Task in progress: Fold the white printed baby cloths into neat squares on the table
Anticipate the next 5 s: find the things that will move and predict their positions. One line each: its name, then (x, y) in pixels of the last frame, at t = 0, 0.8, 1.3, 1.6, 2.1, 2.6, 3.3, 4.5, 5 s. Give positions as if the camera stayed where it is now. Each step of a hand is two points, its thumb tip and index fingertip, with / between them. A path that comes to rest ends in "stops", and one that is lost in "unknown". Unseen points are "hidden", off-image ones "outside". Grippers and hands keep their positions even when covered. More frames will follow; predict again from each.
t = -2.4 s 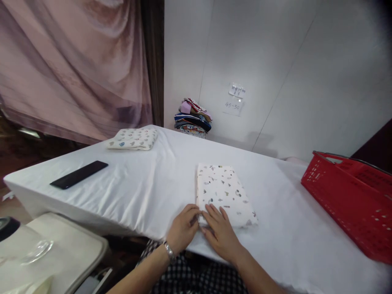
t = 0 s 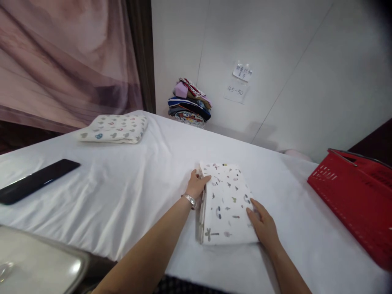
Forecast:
folded white cloth with small prints: (227, 201) (227, 200) (223, 190) (221, 191) (223, 186) (224, 189) (228, 187) (225, 192) (223, 191)
left hand: (209, 175)/(195, 169) (206, 179)/(197, 166) (202, 176)/(193, 165) (202, 176)/(194, 165) (198, 178)/(193, 165) (198, 171)/(195, 168) (193, 165)/(192, 168) (203, 177)/(201, 170) (203, 177)/(201, 171)
right hand: (250, 211)/(251, 200) (252, 195)/(253, 189) (238, 175)/(241, 168) (237, 179)/(237, 173) (210, 200)/(208, 188) (204, 208)/(203, 192) (202, 225)/(199, 200) (232, 193)/(227, 185) (244, 191)/(248, 184)

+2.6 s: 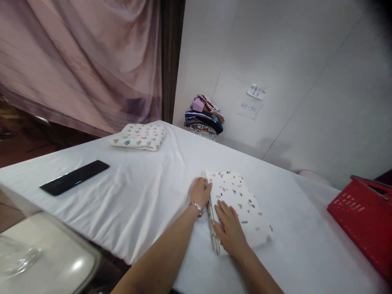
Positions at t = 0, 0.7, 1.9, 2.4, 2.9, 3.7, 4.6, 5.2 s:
left hand: (210, 184)/(208, 181) (205, 177)/(204, 179) (214, 190)/(212, 183) (214, 190)/(213, 184) (219, 195)/(218, 190) (213, 189)/(215, 190) (213, 188)/(212, 183) (215, 191)/(217, 187)
right hand: (214, 223)/(214, 206) (212, 241)/(210, 214) (244, 211)/(239, 202) (256, 211)/(260, 203) (265, 202)/(267, 193) (226, 229)/(229, 209) (213, 210)/(217, 192) (222, 183)/(224, 176)

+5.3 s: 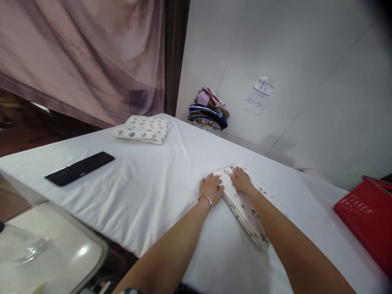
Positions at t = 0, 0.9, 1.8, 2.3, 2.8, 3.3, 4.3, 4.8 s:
folded white cloth with small prints: (246, 204) (251, 196) (249, 199) (250, 200) (255, 212) (257, 214) (263, 211) (263, 207)
left hand: (223, 187)/(224, 182) (222, 186)/(223, 183) (222, 186)/(222, 181) (222, 186)/(216, 174) (224, 185)/(221, 180) (228, 191)/(225, 191) (226, 193)/(226, 196) (230, 192)/(226, 198)
right hand: (230, 175)/(232, 169) (245, 215)/(244, 203) (274, 220)/(280, 216) (272, 227)/(267, 221) (290, 247)/(289, 233) (295, 232)/(300, 228) (234, 184)/(234, 190) (233, 186)/(232, 189)

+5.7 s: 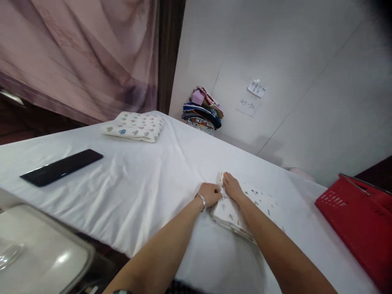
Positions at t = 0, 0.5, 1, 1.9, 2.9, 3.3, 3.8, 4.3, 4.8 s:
folded white cloth with small prints: (256, 205) (254, 206) (253, 209) (255, 214) (260, 219) (259, 218) stops
left hand: (220, 194)/(219, 197) (220, 195)/(219, 198) (220, 194)/(218, 198) (219, 193)/(217, 196) (218, 205)/(212, 213) (214, 209)/(216, 211) stops
right hand: (225, 180)/(223, 174) (224, 181)/(223, 174) (222, 185)/(222, 178) (222, 199)/(221, 189) (223, 210)/(218, 207) (218, 218)/(216, 202) (227, 209)/(221, 203) (226, 207)/(219, 200) (216, 224)/(216, 202)

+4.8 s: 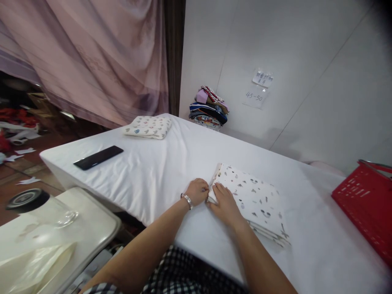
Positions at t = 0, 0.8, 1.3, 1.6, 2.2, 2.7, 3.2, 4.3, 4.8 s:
left hand: (208, 191)/(209, 194) (209, 191)/(209, 194) (209, 191)/(209, 194) (208, 191)/(209, 194) (209, 184)/(210, 185) (221, 174)/(217, 175) (223, 172)/(217, 174) (221, 171)/(217, 174) (219, 170)/(217, 174)
right hand: (210, 204)/(211, 187) (223, 187)/(218, 187) (219, 191)/(216, 192) (214, 197)/(211, 187) (213, 196)/(208, 193) (213, 195)/(207, 195) (211, 196)/(206, 194) (225, 172)/(222, 166) (220, 170)/(220, 165)

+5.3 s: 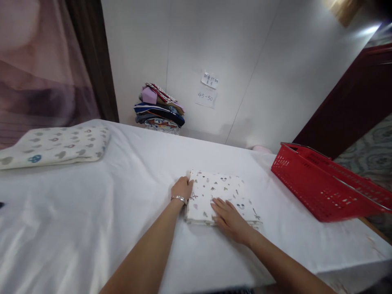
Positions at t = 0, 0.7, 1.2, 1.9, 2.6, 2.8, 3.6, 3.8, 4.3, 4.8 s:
folded white cloth with small prints: (219, 197) (218, 197) (218, 197) (218, 197) (222, 199) (221, 200) (224, 202) stops
left hand: (192, 180)/(189, 185) (192, 180)/(189, 185) (191, 180)/(189, 184) (190, 180)/(189, 183) (191, 181)/(188, 184) (191, 181)/(189, 184) (192, 202)/(186, 208) (188, 202)/(185, 208) (205, 201)/(198, 190) (204, 204)/(197, 192)
right hand: (216, 218)/(210, 205) (247, 196)/(246, 199) unknown

